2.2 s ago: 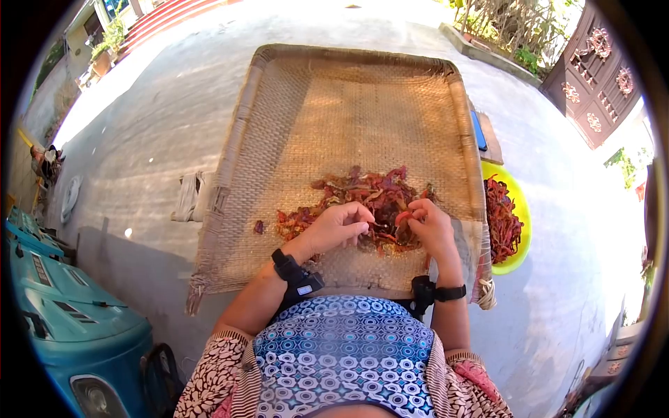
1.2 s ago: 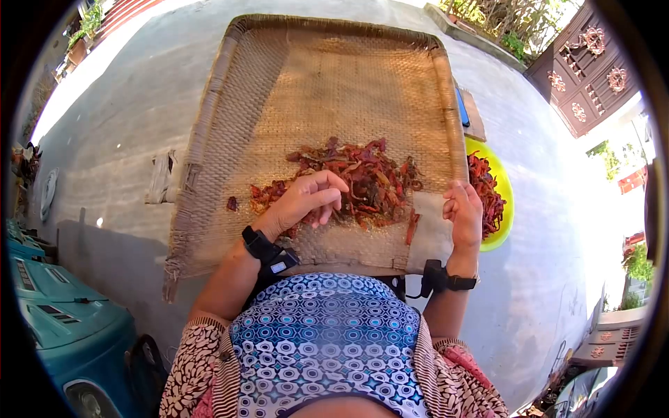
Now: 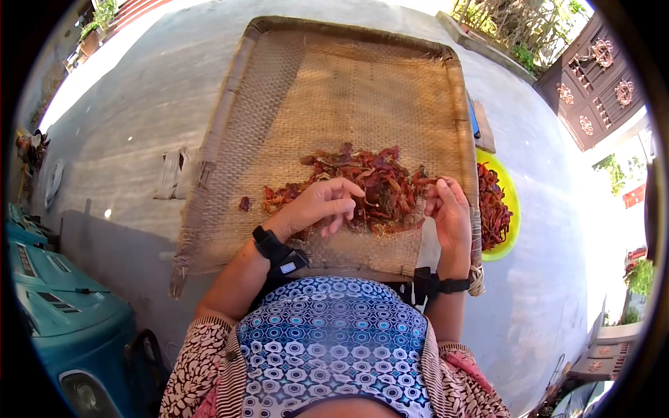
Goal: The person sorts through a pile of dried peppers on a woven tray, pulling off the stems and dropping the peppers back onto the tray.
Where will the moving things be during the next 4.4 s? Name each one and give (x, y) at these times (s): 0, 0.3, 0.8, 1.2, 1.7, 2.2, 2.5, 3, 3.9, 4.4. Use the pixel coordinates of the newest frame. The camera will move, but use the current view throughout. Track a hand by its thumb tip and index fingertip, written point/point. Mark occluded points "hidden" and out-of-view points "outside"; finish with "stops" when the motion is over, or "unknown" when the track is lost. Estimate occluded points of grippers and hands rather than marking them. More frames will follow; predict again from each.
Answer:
dark red dried pepper: hidden hidden hidden hidden (348, 175) (438, 154) hidden hidden hidden hidden
left hand: (351, 201)/(359, 198) (327, 169)/(330, 161) (324, 182)/(321, 162) (328, 180)/(330, 172) (344, 195)/(342, 187) (337, 187)/(335, 182) (346, 210)/(347, 195) (343, 208)/(345, 193) (343, 196)/(346, 190) (346, 199)/(349, 192)
right hand: (443, 183)/(435, 179) (438, 171)/(439, 164) (368, 164)/(371, 165) (357, 178)/(347, 182) (352, 175)/(349, 174) (445, 159)/(442, 153) (401, 186)/(402, 182) (379, 206)/(380, 199) (361, 204)/(362, 191) (375, 192)/(375, 189)

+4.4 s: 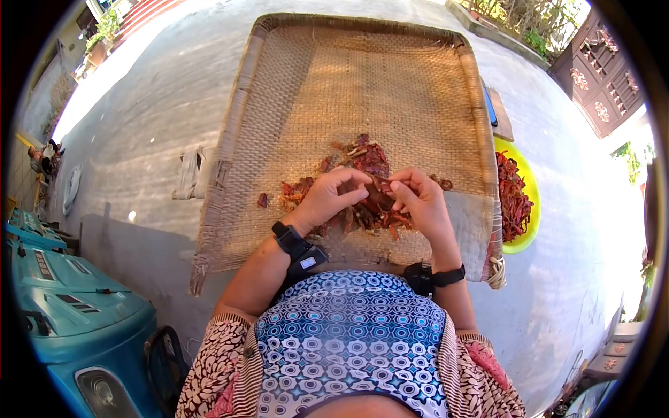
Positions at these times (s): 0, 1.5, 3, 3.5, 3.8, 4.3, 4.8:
bright red dried pepper: hidden hidden hidden hidden (418, 195) (423, 190) (381, 199)
right hand: (392, 185)/(392, 181) (389, 201)/(390, 195) (379, 204)/(381, 196) (488, 166)/(487, 164) (419, 197)/(420, 190) (419, 190)/(420, 185) (394, 201)/(392, 198)

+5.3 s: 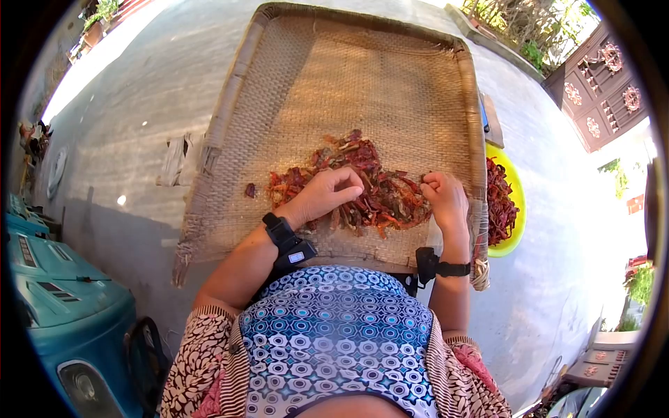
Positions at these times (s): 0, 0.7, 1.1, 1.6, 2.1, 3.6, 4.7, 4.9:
slender red dried pepper: hidden (367, 192) (489, 160) hidden hidden hidden hidden hidden
long red dried pepper: hidden (429, 190) (429, 190) (428, 192) (367, 191) hidden hidden hidden
right hand: (427, 187)/(432, 181) (374, 202)/(376, 196) (497, 174)/(491, 170) (431, 198)/(434, 195) (377, 206)/(379, 198) (446, 179)/(442, 181) (500, 183)/(492, 176) (452, 179)/(446, 173)

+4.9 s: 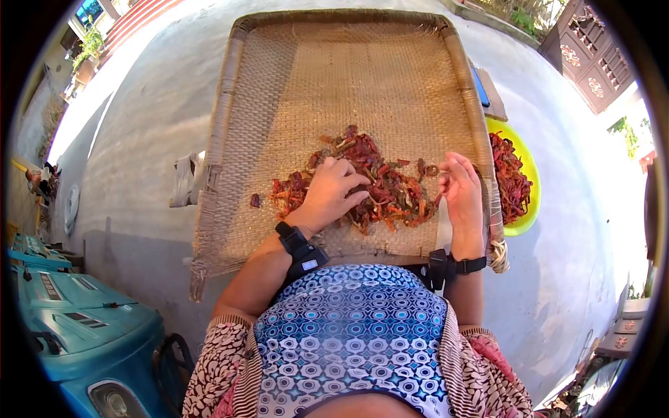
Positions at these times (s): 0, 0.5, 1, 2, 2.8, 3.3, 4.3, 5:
left hand: (364, 195)/(364, 184) (363, 195)/(364, 189) (358, 190)/(359, 180) (316, 160)/(312, 145) (351, 179)/(351, 172) (329, 165)/(329, 152) (339, 162)/(340, 156) (347, 176)/(345, 166)
right hand: (453, 161)/(447, 155) (380, 202)/(381, 191) (497, 158)/(489, 149) (454, 155)/(450, 153) (369, 185)/(370, 178) (490, 152)/(482, 146) (352, 181)/(339, 162) (369, 172)/(364, 162)

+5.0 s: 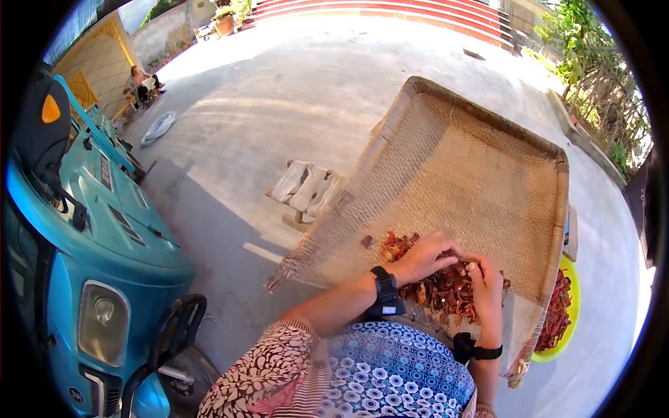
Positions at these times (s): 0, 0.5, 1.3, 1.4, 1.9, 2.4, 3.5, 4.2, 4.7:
thin orange dried pepper: hidden hidden (531, 268) (563, 279) hidden hidden hidden hidden hidden
curved red dried pepper: hidden hidden hidden hidden (462, 266) (542, 269) hidden hidden hidden
left hand: (454, 260)/(456, 253) (453, 258)/(460, 245) (449, 271)/(460, 262) (448, 273)/(459, 267) (456, 262)/(461, 258) (443, 254)/(448, 246) (457, 275)/(464, 259) (453, 287)/(457, 275) (449, 282)/(454, 274)
right hand: (471, 265)/(471, 255) (542, 276)/(534, 268) (535, 275)/(530, 276) (560, 289)/(555, 285) (466, 277)/(463, 277) (542, 279)/(535, 276) (495, 274)/(488, 279) (495, 278)/(491, 275) (466, 283)/(468, 282)

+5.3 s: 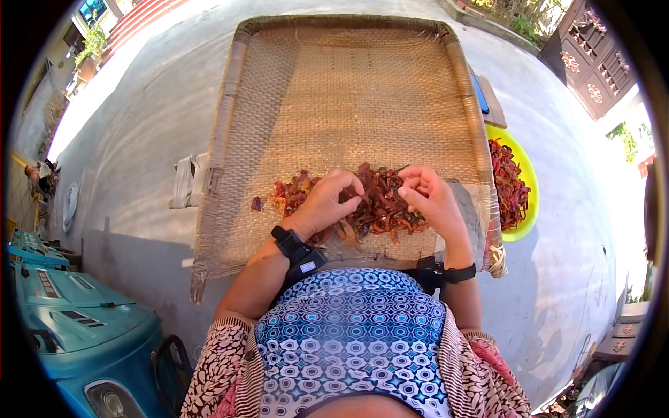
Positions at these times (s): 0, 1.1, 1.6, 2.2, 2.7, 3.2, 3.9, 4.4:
dark red dried pepper: hidden hidden (383, 192) (511, 147) hidden hidden hidden hidden
curled orange-brown dried pepper: hidden hidden hidden hidden (372, 192) (422, 170) hidden hidden
left hand: (357, 200)/(356, 194) (356, 206)/(356, 197) (363, 201)/(362, 190) (360, 202)/(360, 192) (356, 197)/(360, 189) (353, 185)/(354, 174) (355, 190)/(357, 180) (341, 178)/(344, 169)
right hand: (402, 189)/(402, 182) (448, 170)/(444, 171) (393, 205)/(396, 198) (487, 158)/(484, 153) (387, 194)/(388, 188) (440, 179)/(438, 171) (368, 200)/(369, 201) (487, 161)/(479, 157)

